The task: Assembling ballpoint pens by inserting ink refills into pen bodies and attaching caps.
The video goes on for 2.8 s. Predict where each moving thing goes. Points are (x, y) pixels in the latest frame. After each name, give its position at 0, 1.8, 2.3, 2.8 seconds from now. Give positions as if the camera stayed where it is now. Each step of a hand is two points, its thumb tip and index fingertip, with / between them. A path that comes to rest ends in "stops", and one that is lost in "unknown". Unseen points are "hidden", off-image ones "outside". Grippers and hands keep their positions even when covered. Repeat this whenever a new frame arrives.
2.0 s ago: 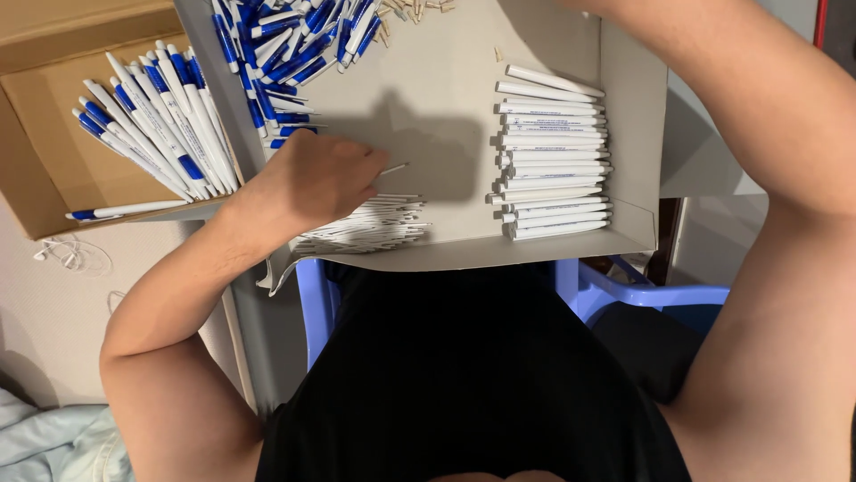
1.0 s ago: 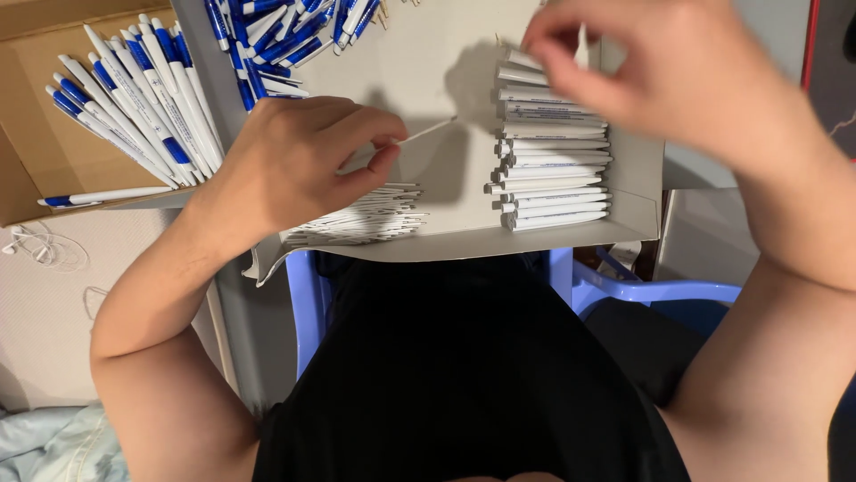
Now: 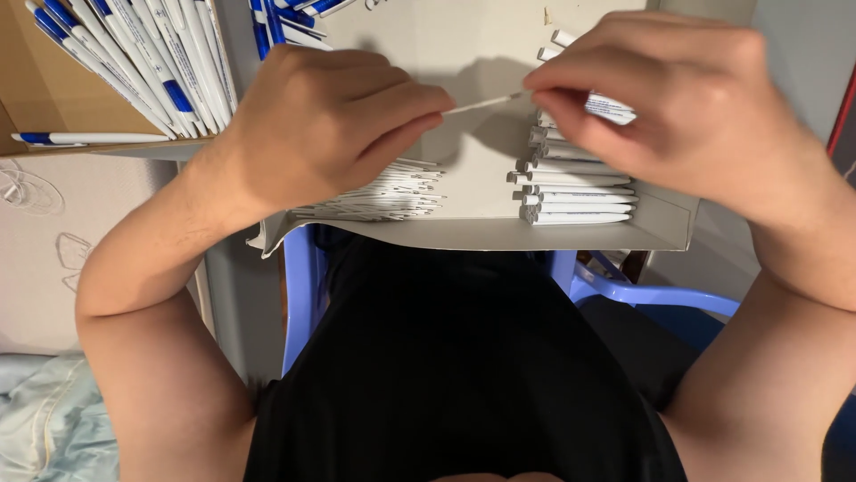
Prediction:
thin white ink refill: (452, 111) (444, 83) stops
small metal spring: (522, 94) (486, 70) stops
white pen barrel: (567, 39) (567, 39) (581, 46) (604, 24)
left hand: (436, 106)/(439, 107) (422, 63)/(423, 85) stops
right hand: (535, 86)/(537, 84) (611, 30)/(648, 46) (598, 50)/(620, 56) (599, 45)/(586, 34)

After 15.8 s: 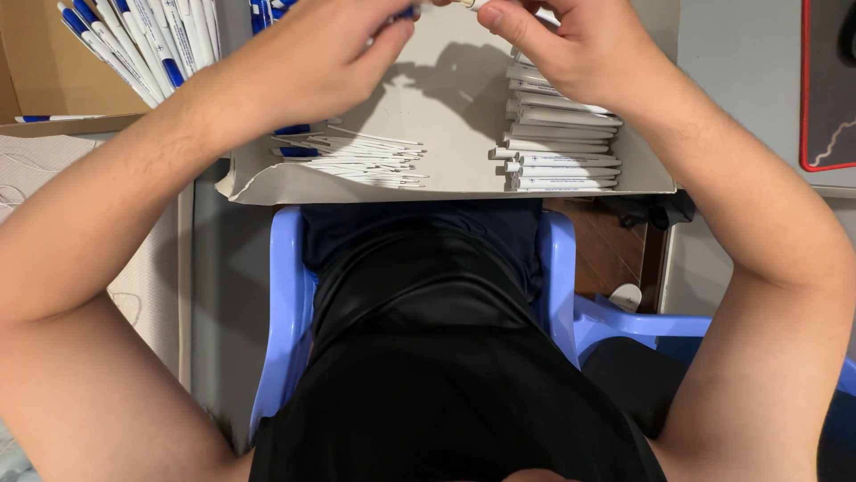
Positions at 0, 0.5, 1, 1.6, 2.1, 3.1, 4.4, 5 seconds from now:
white pen barrel: (515, 9) (507, 28) (506, 32) (500, 44) (499, 48) (473, 34) (477, 52) (477, 49)
blue pen cap with clicker: (401, 15) (404, 35) (409, 41) (423, 49) (427, 50) (396, 44) (404, 56) (403, 51)
left hand: (404, 27)/(439, 10) (423, 54)/(431, 19) (428, 64)/(428, 35) (443, 72)/(442, 38) (456, 68)/(447, 43) (425, 51)/(424, 45) (433, 75)/(433, 54) (435, 81)/(432, 51)
right hand: (487, 5)/(506, 28) (478, 33)/(457, 29) (475, 38)/(458, 38) (470, 49)/(459, 27) (467, 48)/(460, 32) (526, 29)/(518, 38) (521, 27)/(540, 83) (519, 42)/(517, 56)

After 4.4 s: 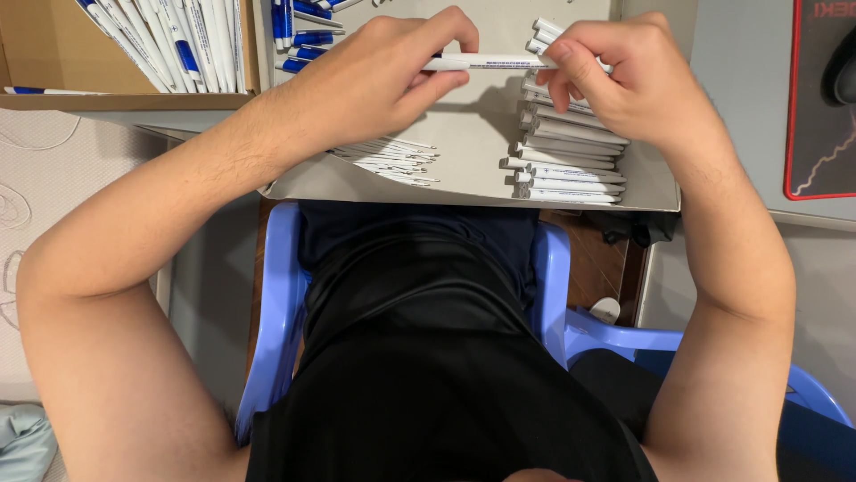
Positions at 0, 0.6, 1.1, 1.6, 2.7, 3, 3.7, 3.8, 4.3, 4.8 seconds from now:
left hand: (462, 80)/(464, 59) (463, 87)/(462, 57) (463, 74)/(455, 71) (461, 73)/(444, 82) (463, 89)/(467, 55) (465, 80)/(466, 66) (468, 88)/(468, 62) (465, 92)/(468, 64) (467, 77)/(467, 74) (469, 85)/(472, 72)
right hand: (550, 41)/(561, 97) (546, 56)/(542, 69) (537, 78)/(540, 46) (541, 64)/(540, 55) (541, 70)/(539, 68) (550, 62)/(540, 80) (542, 69)/(543, 99) (544, 65)/(547, 103) (535, 85)/(533, 74) (535, 74)/(535, 87)

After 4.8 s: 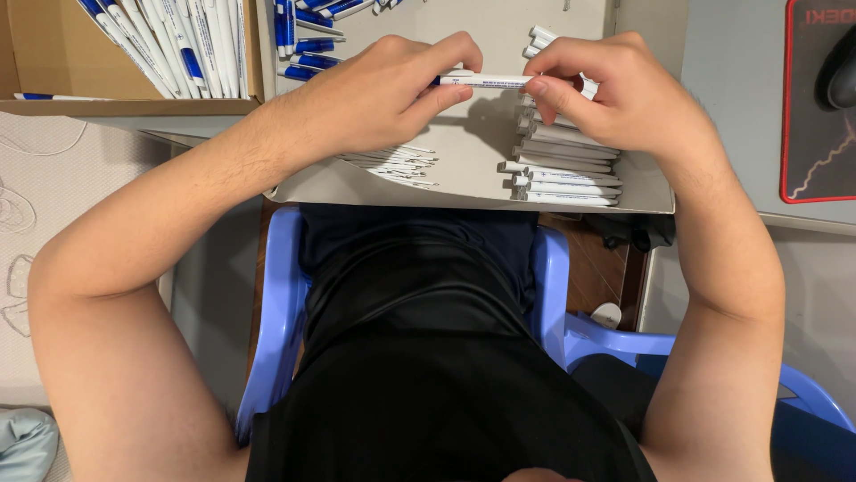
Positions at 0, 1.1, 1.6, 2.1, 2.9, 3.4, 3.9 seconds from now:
white pen barrel: (503, 82) (492, 58) hidden hidden hidden hidden hidden
blue pen cap with clicker: (435, 80) (419, 20) hidden hidden hidden hidden hidden
left hand: (465, 91)/(468, 79) (442, 38)/(450, 23) unknown
right hand: (529, 81)/(530, 94) (531, 95)/(521, 101) (532, 95)/(521, 101) (532, 96)/(521, 102) (604, 16)/(590, 36) unknown

